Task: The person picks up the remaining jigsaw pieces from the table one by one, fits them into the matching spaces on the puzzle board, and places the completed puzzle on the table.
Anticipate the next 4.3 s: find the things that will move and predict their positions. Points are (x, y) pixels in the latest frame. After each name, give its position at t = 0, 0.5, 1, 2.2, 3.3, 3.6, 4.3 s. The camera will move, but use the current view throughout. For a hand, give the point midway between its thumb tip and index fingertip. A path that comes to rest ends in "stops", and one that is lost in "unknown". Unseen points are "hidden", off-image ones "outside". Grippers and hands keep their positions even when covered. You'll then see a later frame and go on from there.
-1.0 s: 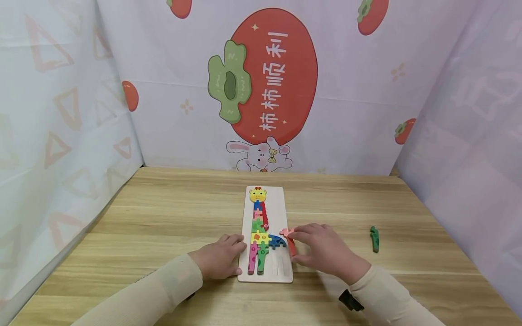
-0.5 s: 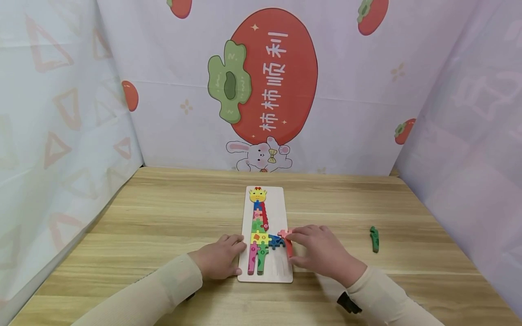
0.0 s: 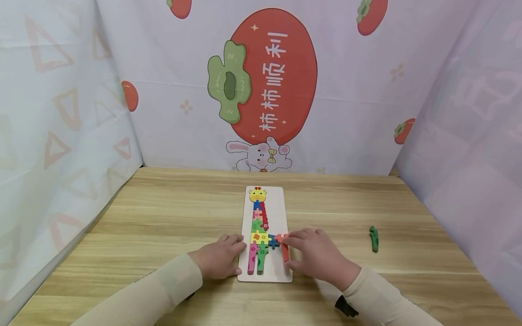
orange giraffe leg puzzle piece: (285, 248) (282, 252) (279, 253) (277, 256) stops
right hand: (284, 257) (281, 261) (279, 262) (276, 265) stops

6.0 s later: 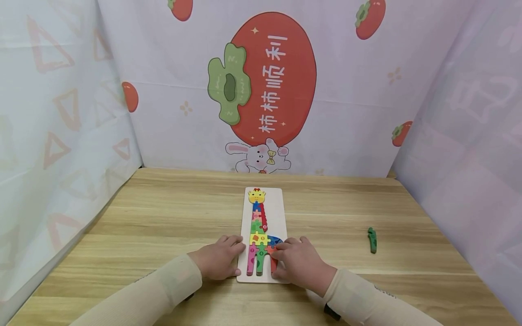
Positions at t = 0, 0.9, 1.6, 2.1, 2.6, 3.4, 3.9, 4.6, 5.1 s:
right hand: (272, 270) (271, 266) (275, 250) (280, 246) (287, 245) (296, 241) (303, 238) (312, 237) (318, 236)

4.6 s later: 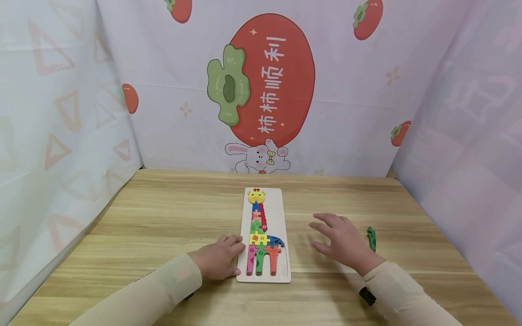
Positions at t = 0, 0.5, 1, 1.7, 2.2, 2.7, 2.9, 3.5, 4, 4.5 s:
right hand: (311, 236) (317, 236) (323, 236) (330, 235) (337, 234) (343, 234) (345, 234) (353, 233) (358, 235) (361, 238)

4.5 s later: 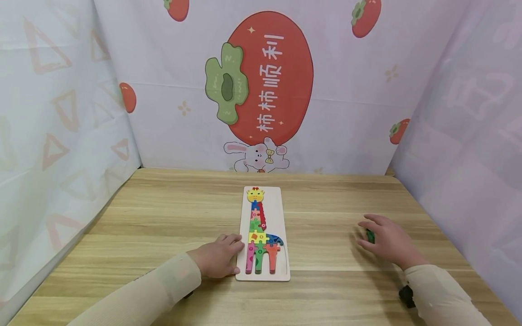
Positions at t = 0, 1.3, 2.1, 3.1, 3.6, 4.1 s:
right hand: (360, 236) (367, 243) stops

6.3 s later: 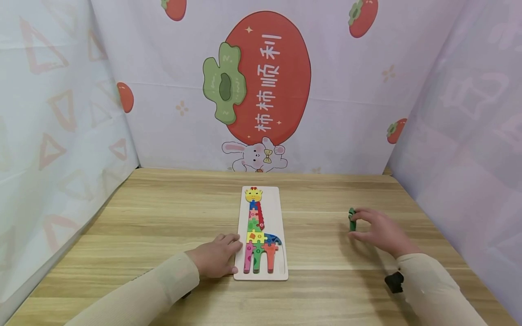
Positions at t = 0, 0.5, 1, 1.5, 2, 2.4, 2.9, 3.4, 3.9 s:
dark green giraffe leg puzzle piece: (352, 220) (348, 217) (343, 216) (337, 217) (333, 217) (330, 218) (327, 219) (322, 221) (319, 222)
right hand: (351, 231) (348, 227) (342, 226) (337, 227) (333, 228) (330, 229) (326, 230) (322, 232) (319, 234)

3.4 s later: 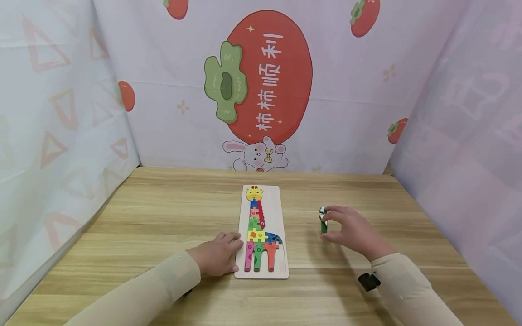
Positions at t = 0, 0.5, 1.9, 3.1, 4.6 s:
dark green giraffe leg puzzle piece: (323, 220) (319, 222) (307, 226) (300, 231) (293, 235)
right hand: (323, 231) (319, 234) (306, 239) (300, 244) (293, 249)

